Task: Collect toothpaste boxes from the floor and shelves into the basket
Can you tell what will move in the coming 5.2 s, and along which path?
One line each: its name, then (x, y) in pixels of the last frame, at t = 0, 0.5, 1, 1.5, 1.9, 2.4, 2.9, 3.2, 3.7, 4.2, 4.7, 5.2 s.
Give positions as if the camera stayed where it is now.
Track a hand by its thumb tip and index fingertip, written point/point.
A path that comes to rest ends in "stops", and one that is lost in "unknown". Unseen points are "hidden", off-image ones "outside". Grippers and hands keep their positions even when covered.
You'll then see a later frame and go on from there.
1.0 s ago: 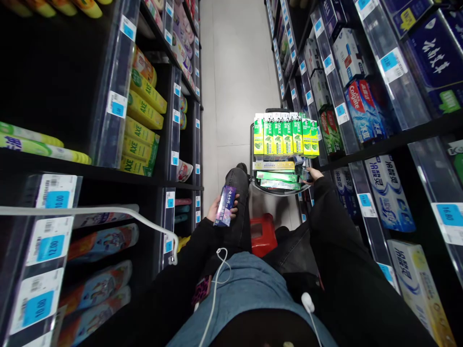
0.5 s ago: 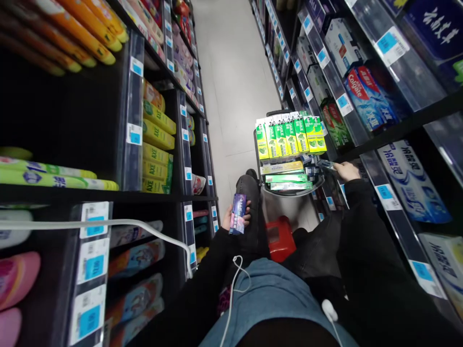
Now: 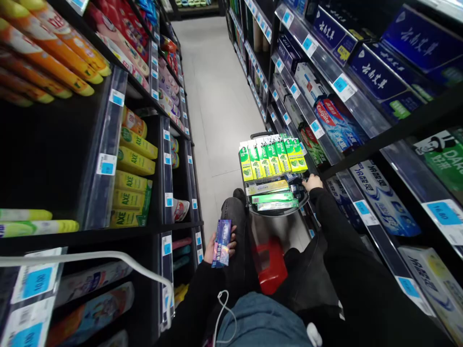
purple toothpaste box: (222, 243) (223, 243) (225, 242) (274, 228) (313, 185) (303, 153) stops
purple toothpaste box: (301, 180) (298, 180) (302, 184) (304, 187) hidden hidden hidden hidden (297, 180) (298, 184) (272, 161) (272, 158)
left hand: (217, 232)/(234, 225) (217, 230)/(235, 225) (221, 230)/(236, 226) (272, 227)/(272, 222) (236, 233)/(220, 224) (236, 232)/(221, 224) (235, 232)/(221, 224) (235, 232)/(220, 224) (235, 232)/(221, 224) (242, 219)/(223, 209) (237, 212)/(223, 204) (237, 211)/(223, 203)
right hand: (303, 181)/(310, 178) (295, 185)/(305, 177) (301, 187)/(304, 184) (275, 243)/(279, 235) (314, 196)/(317, 194) (300, 164)/(310, 160) (304, 163)/(312, 162) (309, 165)/(316, 166) (297, 183)/(307, 179) (306, 195)/(310, 198) (272, 174)/(281, 173) (281, 166)/(293, 164)

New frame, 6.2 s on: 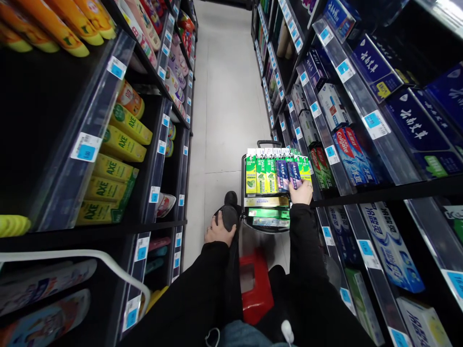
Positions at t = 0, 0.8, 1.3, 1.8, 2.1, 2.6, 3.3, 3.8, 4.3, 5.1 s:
purple toothpaste box: hidden hidden (299, 208) (275, 201) (268, 184) (271, 177) stops
purple toothpaste box: hidden hidden hidden hidden hidden hidden hidden (297, 208) (316, 226) (258, 185)
right hand: (291, 183)/(300, 181) (289, 202)/(301, 199) (296, 210)/(305, 209) (279, 214)/(287, 209) (260, 196)/(267, 195) (263, 191)/(271, 185) (301, 205)/(307, 204) (299, 207)/(305, 204) (333, 232)/(330, 225) (256, 196)/(260, 198)

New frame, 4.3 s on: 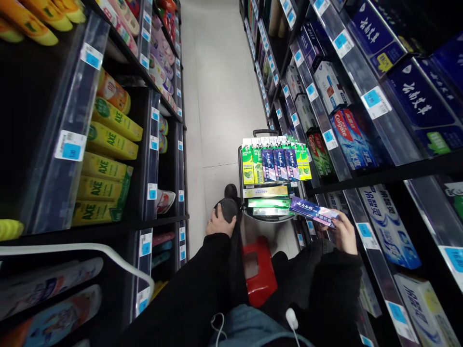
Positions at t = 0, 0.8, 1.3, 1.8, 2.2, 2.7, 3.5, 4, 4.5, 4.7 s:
purple toothpaste box: (315, 212) (255, 175) (257, 167) stops
purple toothpaste box: hidden hidden hidden (296, 192) (294, 191) (308, 209) (241, 173) (245, 168) stops
right hand: (331, 217)/(329, 211) (254, 187)/(258, 189) (256, 180)/(259, 183) (290, 197)/(294, 196) (288, 195)/(294, 194) (316, 211)/(319, 212) (238, 189)/(243, 188) (244, 182)/(247, 183) (240, 181)/(244, 183) (240, 180)/(244, 184)

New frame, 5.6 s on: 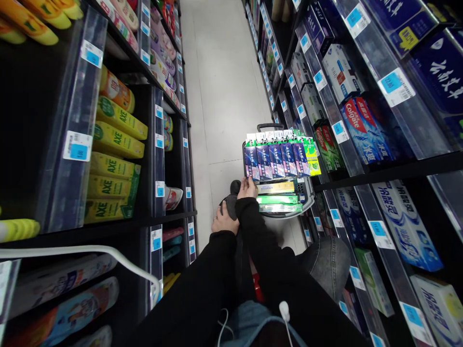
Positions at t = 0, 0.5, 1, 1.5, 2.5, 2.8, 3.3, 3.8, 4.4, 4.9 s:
purple toothpaste box: hidden hidden hidden (303, 194) (305, 195) (318, 211) (271, 173) (257, 162) stops
right hand: (249, 176)/(251, 179) (248, 175)/(249, 181) (301, 198)/(304, 198) (301, 198)/(308, 195) (307, 200)/(309, 191) (322, 218)/(330, 213) (271, 188)/(282, 185) (251, 178)/(265, 178) (247, 179)/(264, 170) (280, 199)/(288, 197)

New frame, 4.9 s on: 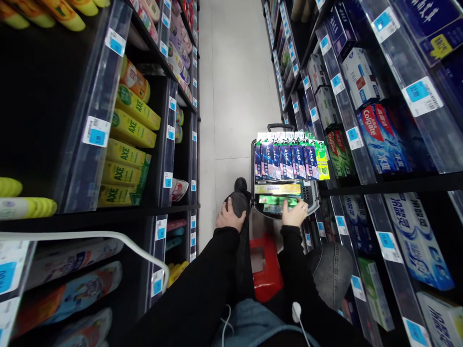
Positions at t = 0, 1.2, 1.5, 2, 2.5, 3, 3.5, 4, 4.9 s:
green toothpaste box: (278, 201) (279, 202) (280, 202) (278, 201) (279, 201) (280, 201) (329, 220) (320, 196) (309, 196)
right hand: (286, 200)/(294, 199) (293, 207)/(294, 198) (292, 209)/(293, 200) (291, 209)/(294, 200) (293, 206)/(290, 198) (295, 206)/(292, 197) (332, 226)/(336, 221) (320, 192)/(324, 191) (310, 193)/(314, 191)

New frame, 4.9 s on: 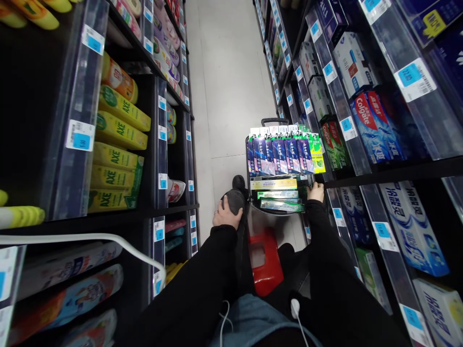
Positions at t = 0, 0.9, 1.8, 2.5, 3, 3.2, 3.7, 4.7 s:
yellow and silver toothpaste box: (273, 184) (273, 184) (273, 185) (317, 199) (350, 198) (340, 193) (328, 191) (327, 213)
right hand: (307, 187)/(311, 185) (294, 204)/(302, 203) (293, 187)/(290, 180) (323, 204)/(334, 199) (363, 200)/(377, 206) (349, 193)/(363, 195) (335, 196)/(346, 191) (342, 216)/(347, 205)

